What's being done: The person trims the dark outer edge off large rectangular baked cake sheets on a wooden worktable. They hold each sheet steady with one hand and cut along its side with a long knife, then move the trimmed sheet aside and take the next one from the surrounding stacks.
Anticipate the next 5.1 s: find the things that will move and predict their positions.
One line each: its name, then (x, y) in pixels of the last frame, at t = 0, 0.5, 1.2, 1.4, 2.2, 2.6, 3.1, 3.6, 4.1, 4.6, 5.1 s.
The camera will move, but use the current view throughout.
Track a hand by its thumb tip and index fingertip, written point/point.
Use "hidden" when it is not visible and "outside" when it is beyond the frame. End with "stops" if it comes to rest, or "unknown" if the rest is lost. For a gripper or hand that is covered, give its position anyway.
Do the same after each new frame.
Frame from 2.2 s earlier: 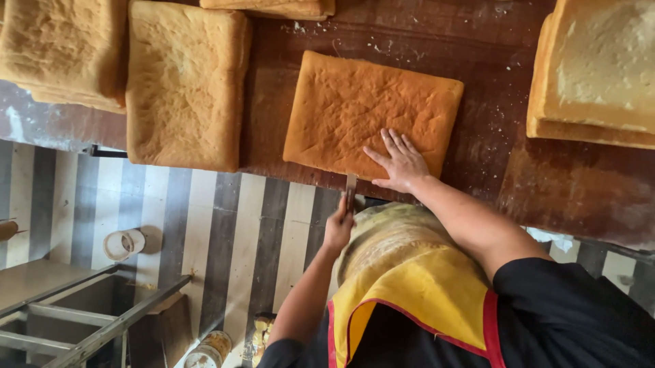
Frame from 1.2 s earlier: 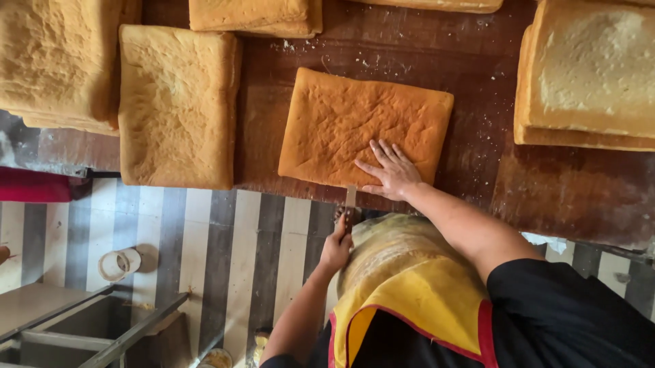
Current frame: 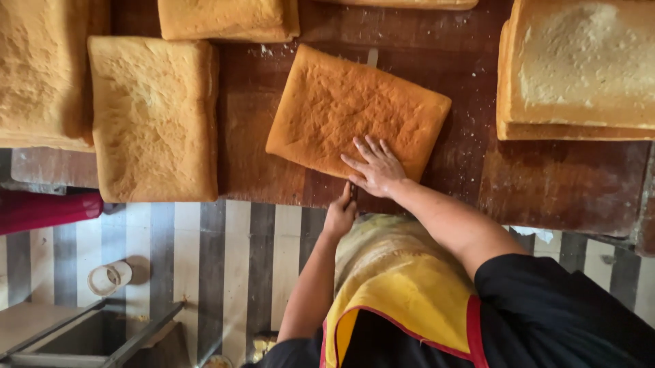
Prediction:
orange-brown rectangular cake sheet: (357, 119) (363, 115) (364, 113) (367, 118) (371, 118) (369, 116) (362, 119) (321, 141) (319, 149) (326, 146) (325, 154)
long knife with dark wooden handle: (352, 185) (358, 182) (357, 196) (362, 191) (362, 197) (360, 186) (353, 200) (327, 200) (323, 210) (337, 213) (335, 221)
left hand: (352, 205)/(348, 183) (357, 205)/(355, 182) (353, 226)/(351, 201) (361, 210)/(359, 187) (353, 226)/(351, 200) (361, 201)/(360, 178) (339, 240)/(340, 214) (328, 224)/(323, 200) (318, 242)/(316, 219) (330, 246)/(328, 224) (331, 248)/(328, 222)
right hand: (349, 176)/(342, 154) (353, 172)/(344, 152) (352, 170)/(344, 150) (352, 171)/(344, 150) (350, 169)/(345, 148) (353, 167)/(348, 149) (412, 131)/(454, 108) (373, 151)/(402, 116) (372, 151)/(394, 117) (383, 136)/(395, 108) (384, 130)/(403, 105)

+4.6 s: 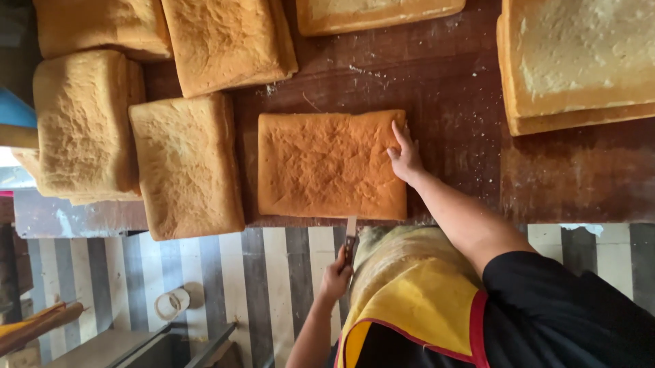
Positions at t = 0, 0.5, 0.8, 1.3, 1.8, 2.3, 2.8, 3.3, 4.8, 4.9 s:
long knife with dark wooden handle: (351, 229) (349, 237) (358, 221) (360, 219) (363, 221) (352, 230) (346, 232) (340, 228) (363, 221) (374, 210)
left hand: (348, 262)/(344, 240) (348, 264)/(342, 238) (360, 238)/(355, 218) (359, 237)/(355, 213) (361, 239)/(357, 217) (348, 249)/(348, 225) (341, 255)/(341, 231) (331, 257)/(333, 233) (355, 246)/(356, 221) (368, 232)/(367, 207)
right hand: (387, 148)/(394, 120) (385, 143)/(400, 117) (389, 141)/(400, 118) (391, 140)/(400, 116) (391, 142)/(399, 118) (389, 142)/(392, 119) (387, 141)/(387, 118) (385, 139)/(385, 116) (385, 206)/(385, 172) (385, 203)/(387, 171)

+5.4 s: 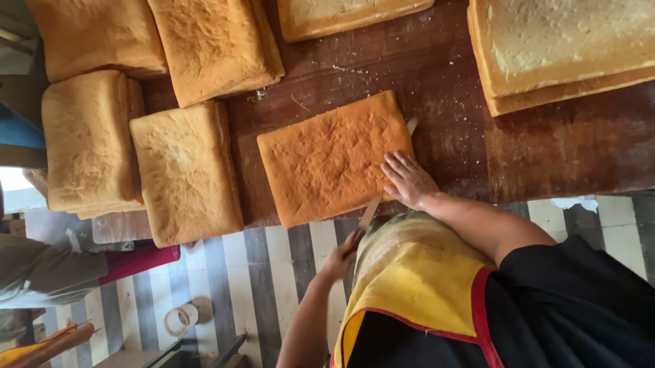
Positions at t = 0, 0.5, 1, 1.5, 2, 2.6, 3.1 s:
orange-brown rectangular cake sheet: (335, 158) (336, 159) (335, 162) (334, 163) (335, 163) (363, 165) (363, 165)
long knife with dark wooden handle: (368, 215) (363, 230) (386, 209) (430, 169) (379, 218) (458, 170) (510, 172)
left hand: (354, 254)/(355, 229) (340, 274)/(342, 250) (361, 250)/(365, 226) (385, 227)/(390, 204) (336, 265)/(345, 245) (411, 229)/(414, 205) (438, 212)/(447, 196)
right hand: (386, 187)/(383, 162) (386, 184)/(384, 162) (386, 186)/(383, 163) (385, 184)/(382, 162) (384, 183)/(380, 161) (440, 190)/(432, 178) (469, 200)/(455, 191)

